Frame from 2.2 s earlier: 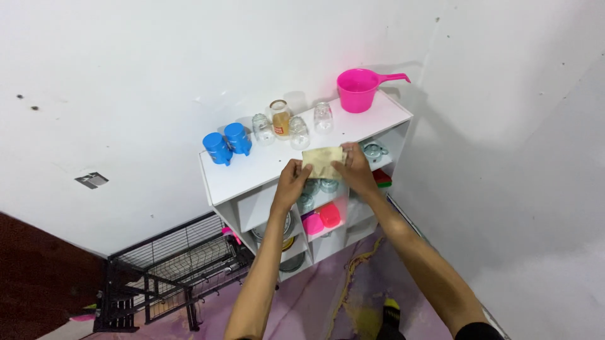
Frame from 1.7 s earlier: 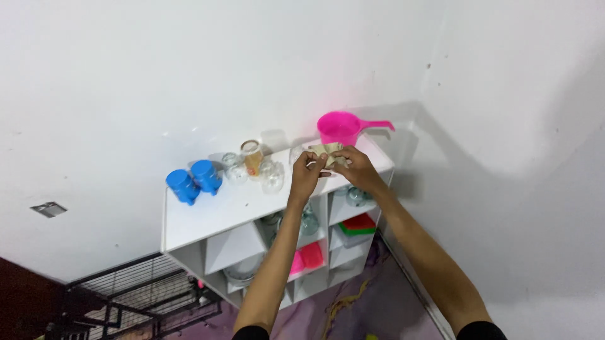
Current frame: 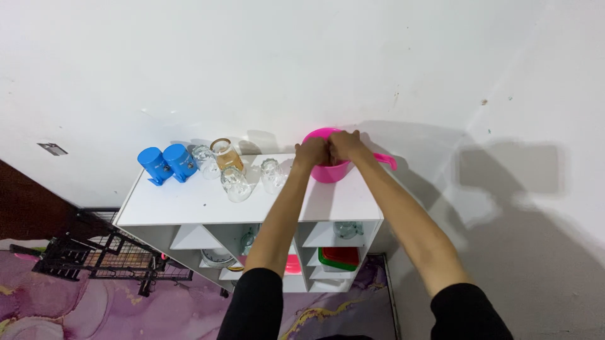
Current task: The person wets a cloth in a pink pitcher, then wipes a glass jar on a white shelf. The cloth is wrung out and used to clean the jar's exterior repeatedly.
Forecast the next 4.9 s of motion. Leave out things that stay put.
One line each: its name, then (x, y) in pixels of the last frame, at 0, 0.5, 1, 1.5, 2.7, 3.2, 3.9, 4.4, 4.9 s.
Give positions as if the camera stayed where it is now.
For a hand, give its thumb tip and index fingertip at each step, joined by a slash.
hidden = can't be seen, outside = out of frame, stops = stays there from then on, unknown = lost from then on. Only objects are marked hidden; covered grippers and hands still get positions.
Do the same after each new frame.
pale yellow cloth: (330, 153) (338, 156) (340, 157) (347, 140) (346, 145) (343, 152) hidden hidden hidden
left hand: (325, 156)/(322, 150) (332, 152)/(332, 151) (339, 147)/(334, 153) (348, 151)/(340, 128) (340, 156)/(340, 145) (338, 158)/(339, 151) (341, 152)/(339, 149) stops
right hand: (332, 150)/(331, 147) (340, 148)/(338, 149) (344, 150)/(344, 143) (354, 136)/(346, 126) (352, 154)/(344, 147) (348, 159)/(344, 151) (343, 153)/(345, 155) stops

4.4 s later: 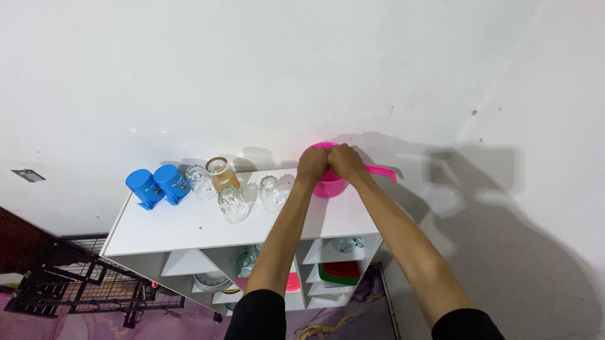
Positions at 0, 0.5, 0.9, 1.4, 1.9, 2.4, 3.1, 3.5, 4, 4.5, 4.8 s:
right hand: (327, 160)/(331, 165) (331, 161)/(332, 165) (331, 166)/(335, 154) (335, 163)/(336, 159) (335, 157)/(337, 163) (335, 155)/(335, 156) (331, 174)/(331, 164) (332, 159)/(337, 163) (333, 149)/(338, 154) (332, 149)/(338, 153) (335, 153)/(335, 149)

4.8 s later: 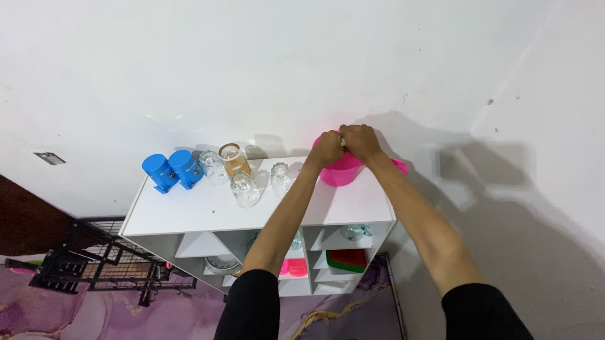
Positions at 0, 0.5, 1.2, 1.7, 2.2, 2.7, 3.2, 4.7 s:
pale yellow cloth: (342, 143) (345, 126) (338, 117) (333, 121) (277, 161) (223, 184) stops
left hand: (344, 149)/(344, 148) (339, 137)/(338, 128) (335, 122)/(334, 123) (328, 127)/(309, 109) (248, 150)/(254, 162) (212, 171)/(224, 172) (213, 187)/(218, 175) (214, 184)/(230, 184)
right hand: (344, 138)/(344, 134) (341, 134)/(342, 113) (337, 124)/(347, 114) (347, 125)/(352, 114) (300, 148)/(301, 139) (206, 205)/(214, 189) (221, 200)/(220, 193) (226, 204)/(224, 198)

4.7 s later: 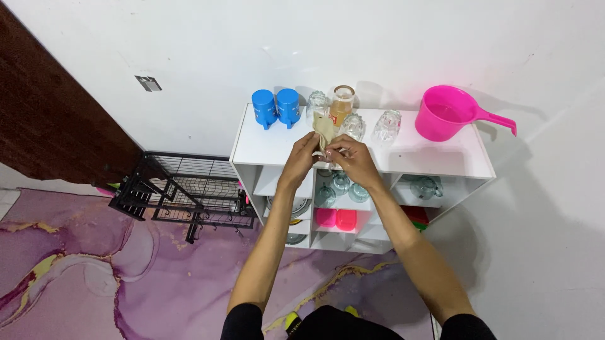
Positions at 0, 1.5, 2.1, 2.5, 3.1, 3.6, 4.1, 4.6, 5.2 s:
pale yellow cloth: (324, 132) (328, 146) (343, 141) (341, 124) (354, 148) (353, 138) (355, 139) (375, 119) (375, 118)
left hand: (318, 133)/(329, 136) (320, 148)/(329, 138) (316, 129)/(319, 134) (338, 125)/(342, 130) (342, 141)/(334, 135) (345, 140)/(337, 130) (349, 134)/(348, 137) (344, 103)/(325, 87) (348, 106)/(328, 96)
right hand: (327, 155)/(325, 149) (335, 147)/(335, 144) (372, 118)/(371, 118) (342, 142)/(337, 140) (355, 138)/(354, 127) (362, 136)/(363, 127) (380, 121)/(367, 105) (383, 114)/(384, 109) (388, 116)/(386, 113)

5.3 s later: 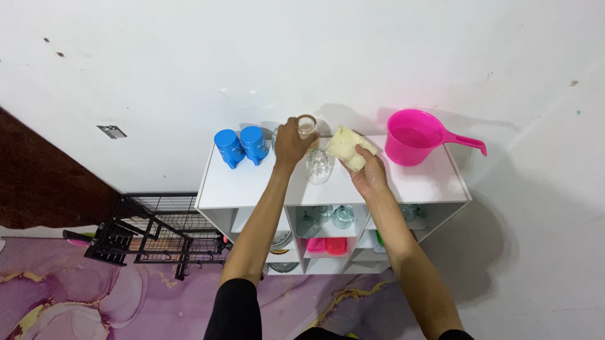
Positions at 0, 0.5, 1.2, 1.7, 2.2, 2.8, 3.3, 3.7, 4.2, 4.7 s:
pale yellow cloth: (349, 148) (320, 118) (334, 171) (304, 208) (306, 214) (310, 214) (310, 178) (309, 182) (303, 210) (313, 179)
glass jar with yellow label: (307, 133) (296, 151) (296, 196) (298, 193) (300, 192) (304, 195) (302, 197) (303, 201) (299, 187) (303, 193)
left hand: (318, 136)/(298, 126) (270, 130)/(282, 129) (271, 174)/(291, 170) (279, 178)/(290, 171) (283, 176)/(293, 169) (288, 179)/(296, 170) (291, 181)/(296, 166) (296, 183)/(300, 167) (283, 180)/(287, 166) (293, 180)/(295, 165)
right hand: (360, 147)/(358, 141) (324, 123)/(321, 107) (338, 174)/(336, 165) (305, 230)/(297, 208) (310, 240)/(298, 216) (311, 239)/(303, 214) (309, 208)/(304, 181) (311, 209)/(308, 179) (307, 240)/(296, 213) (313, 203)/(313, 172)

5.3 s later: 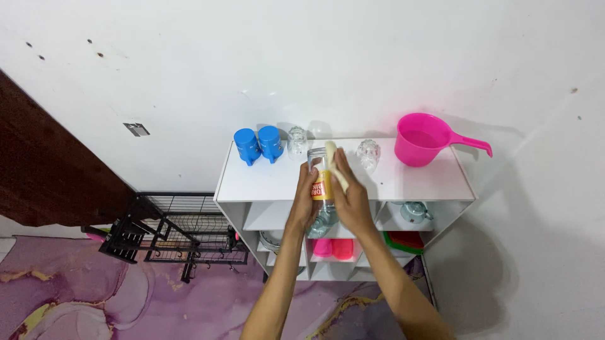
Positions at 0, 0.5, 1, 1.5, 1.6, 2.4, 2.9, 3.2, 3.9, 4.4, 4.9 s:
pale yellow cloth: (334, 164) (320, 196) (323, 163) (319, 164) (317, 160) (347, 175) (338, 190) (354, 172) (340, 191) (330, 166) (329, 169)
glass jar with yellow label: (320, 180) (319, 175) (318, 189) (316, 189) (314, 187) (317, 187) (316, 191) (318, 193) stops
left hand: (312, 169)/(317, 160) (300, 166)/(316, 163) (307, 170)/(320, 167) (301, 177)/(314, 172) (304, 170)/(317, 164) (297, 173)/(315, 168) (298, 177)/(315, 169) (303, 180)/(313, 172) (298, 176)/(311, 167) (306, 180)/(316, 169) (310, 175)/(315, 166)
right hand: (331, 178)/(334, 152) (320, 221)/(312, 195) (325, 187)/(320, 160) (322, 190)/(316, 162) (319, 185)/(315, 158) (347, 178)/(353, 164) (335, 192)/(336, 183) (348, 174)/(356, 166) (340, 201)/(337, 193) (329, 176)/(331, 169) (329, 191)/(325, 165)

